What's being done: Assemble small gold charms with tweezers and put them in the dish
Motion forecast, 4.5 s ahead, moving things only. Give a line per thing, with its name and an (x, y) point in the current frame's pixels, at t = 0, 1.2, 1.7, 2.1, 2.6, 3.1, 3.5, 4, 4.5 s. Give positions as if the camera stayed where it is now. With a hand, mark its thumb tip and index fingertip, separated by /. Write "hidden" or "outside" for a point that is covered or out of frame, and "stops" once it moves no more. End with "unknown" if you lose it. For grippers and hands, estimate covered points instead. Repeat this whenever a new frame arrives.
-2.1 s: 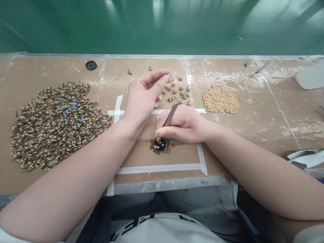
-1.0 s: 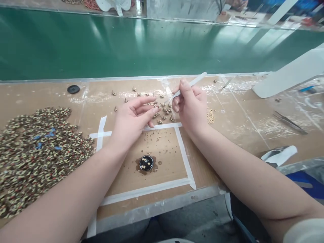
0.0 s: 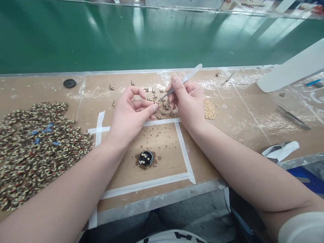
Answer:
metal tweezers: (180, 82) (193, 75) (191, 78) (191, 79) (191, 79) (189, 83) (188, 82) (191, 78) (157, 122)
tiny gold bead: hidden hidden hidden (155, 97) (157, 94) (154, 97) (153, 96) (156, 99) (143, 148)
left hand: (159, 106)/(144, 99) (149, 105)/(150, 99) (152, 100)/(153, 99) (157, 95)/(159, 107) (158, 93)/(153, 108) (158, 94)/(152, 110) (160, 93)/(151, 111) (147, 93)/(153, 108) (75, 126)/(66, 128)
right hand: (176, 68)/(167, 93) (183, 74)/(192, 90) (182, 75)/(189, 91) (180, 75)/(168, 95) (179, 75)/(167, 94) (175, 81)/(164, 97) (175, 79)/(164, 98) (180, 72)/(168, 96) (143, 129)/(146, 140)

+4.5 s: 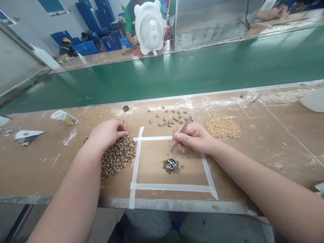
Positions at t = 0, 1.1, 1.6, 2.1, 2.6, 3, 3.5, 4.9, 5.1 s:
metal tweezers: (181, 134) (175, 142) (175, 141) (179, 136) (196, 109) (196, 111) (197, 110) (214, 96) (199, 117)
small gold charm: (128, 134) (173, 115) (176, 119) (176, 119) (178, 122) (178, 123) (176, 120) hidden hidden
tiny gold bead: (171, 151) (171, 158) (169, 158) (170, 155) (179, 118) (179, 120) hidden hidden hidden
tiny gold bead: hidden hidden hidden hidden hidden hidden hidden (199, 112) (181, 122)
left hand: (128, 133)/(124, 134) (177, 113)/(174, 121) (179, 119)/(176, 118) (180, 121)/(175, 120) (180, 123)/(176, 119) (180, 124)/(172, 121) (177, 122)/(163, 122) (179, 120)/(178, 125) (183, 121)/(182, 131)
right hand: (172, 138)/(173, 146) (167, 155)/(170, 157) (168, 154)/(171, 158) (173, 139)/(175, 148) (194, 100)/(188, 114) (192, 101)/(186, 114) (190, 103)/(186, 116) (204, 96)/(204, 109) (188, 120)/(186, 126)

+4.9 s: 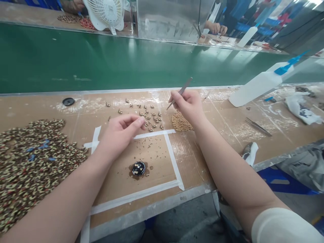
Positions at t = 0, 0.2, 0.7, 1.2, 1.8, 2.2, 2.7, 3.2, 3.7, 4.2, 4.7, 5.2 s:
metal tweezers: (180, 93) (167, 115) (172, 108) (170, 106) (171, 108) (145, 131) (141, 147) (141, 149) (140, 150) (141, 148) (141, 148) (148, 135)
small gold charm: hidden hidden hidden hidden hidden hidden hidden hidden hidden (67, 119) (133, 111) (139, 118)
tiny gold bead: (167, 110) (148, 123) (147, 120) (145, 119) (144, 120) (134, 153) (137, 170) (137, 169) (134, 171) (137, 169) (137, 170) (138, 160)
left hand: (146, 119)/(145, 125) (151, 120)/(150, 131) (149, 120)/(146, 129) (148, 119)/(147, 127) (147, 120)/(149, 126) (70, 119)/(69, 120) (63, 129)/(62, 129) (78, 123)/(72, 123) (57, 122)/(58, 121) (64, 124)/(64, 123) (132, 114)/(132, 113) (142, 119)/(134, 117)
right hand: (171, 93)/(171, 106) (155, 120)/(153, 126) (159, 111)/(153, 121) (162, 102)/(154, 116) (161, 104)/(155, 118) (138, 127)/(141, 141) (133, 160)/(139, 163) (133, 164)/(139, 166) (131, 165)/(141, 168) (132, 163)/(140, 168) (133, 163)/(139, 165) (139, 142)/(142, 150)

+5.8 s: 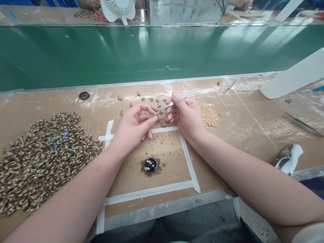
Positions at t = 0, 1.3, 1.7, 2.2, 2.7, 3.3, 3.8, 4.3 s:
metal tweezers: (178, 100) (182, 99) (183, 100) (210, 75) (200, 84) (186, 102) (185, 95) (185, 96)
small gold charm: (158, 116) (155, 113) (155, 112) (138, 114) hidden hidden hidden hidden
left hand: (158, 117)/(152, 115) (155, 115)/(142, 112) (157, 115)/(141, 112) (136, 114)/(136, 115) (146, 113)/(147, 111) (159, 111)/(162, 122) (160, 112)/(159, 125) (161, 112)/(158, 125)
right hand: (174, 88)/(167, 105) (173, 90)/(165, 109) (172, 92)/(165, 109) (200, 68)/(198, 89) (193, 80)/(198, 95) (172, 104)/(166, 114) (177, 91)/(166, 107) (177, 91)/(167, 107)

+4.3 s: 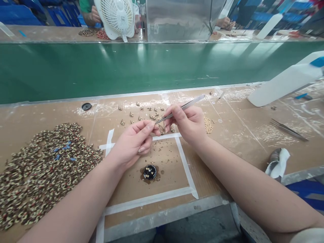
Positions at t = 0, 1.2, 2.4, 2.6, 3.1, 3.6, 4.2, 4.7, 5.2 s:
metal tweezers: (180, 109) (174, 114) (156, 151) (156, 152) (157, 148) (173, 115) (174, 110) stops
small gold charm: hidden (81, 117) (144, 113) (145, 114) (148, 116) (153, 121) stops
tiny gold bead: (155, 123) (152, 132) (149, 171) (147, 173) (148, 170) (156, 130) (155, 119) (155, 120) hidden
left hand: (159, 123)/(157, 134) (87, 122)/(87, 123) (146, 114)/(143, 113) (146, 112)/(140, 114) (150, 116)/(146, 114) (155, 123)/(153, 119) (156, 125)/(151, 121) (155, 125)/(148, 119) (155, 125)/(142, 122)
right hand: (173, 106)/(165, 118) (166, 113)/(162, 125) (148, 171)/(159, 172) (147, 171)/(158, 171) (149, 166)/(159, 169) (167, 111)/(162, 125) (168, 102)/(163, 114) stops

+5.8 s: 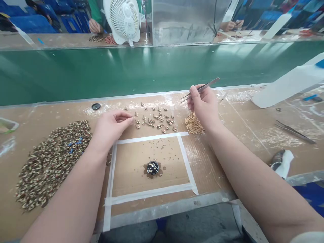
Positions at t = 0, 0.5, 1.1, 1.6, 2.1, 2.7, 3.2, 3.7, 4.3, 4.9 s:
metal tweezers: (200, 89) (193, 99) (188, 103) (184, 110) (181, 110) (177, 113) (176, 113) (170, 121) (163, 130) (162, 133)
tiny gold bead: hidden hidden (166, 117) (155, 120) (158, 122) (160, 128) (161, 126) (155, 135) (150, 147) (150, 154)
left hand: (134, 120)/(133, 120) (136, 114)/(134, 115) (159, 121)/(162, 128) (157, 120)/(158, 127) (162, 124)/(161, 132) (165, 127)/(164, 135) (155, 123)/(162, 129) (85, 125)/(80, 125) (86, 125)/(80, 125) (84, 122)/(83, 121)
right hand: (191, 84)/(191, 93) (187, 94)/(193, 106) (183, 95)/(179, 110) (174, 108)/(171, 111) (180, 99)/(178, 110) (177, 98)/(174, 114) (174, 100)/(173, 118) (164, 111)/(165, 123) (157, 121)/(163, 131) (154, 128)/(160, 136)

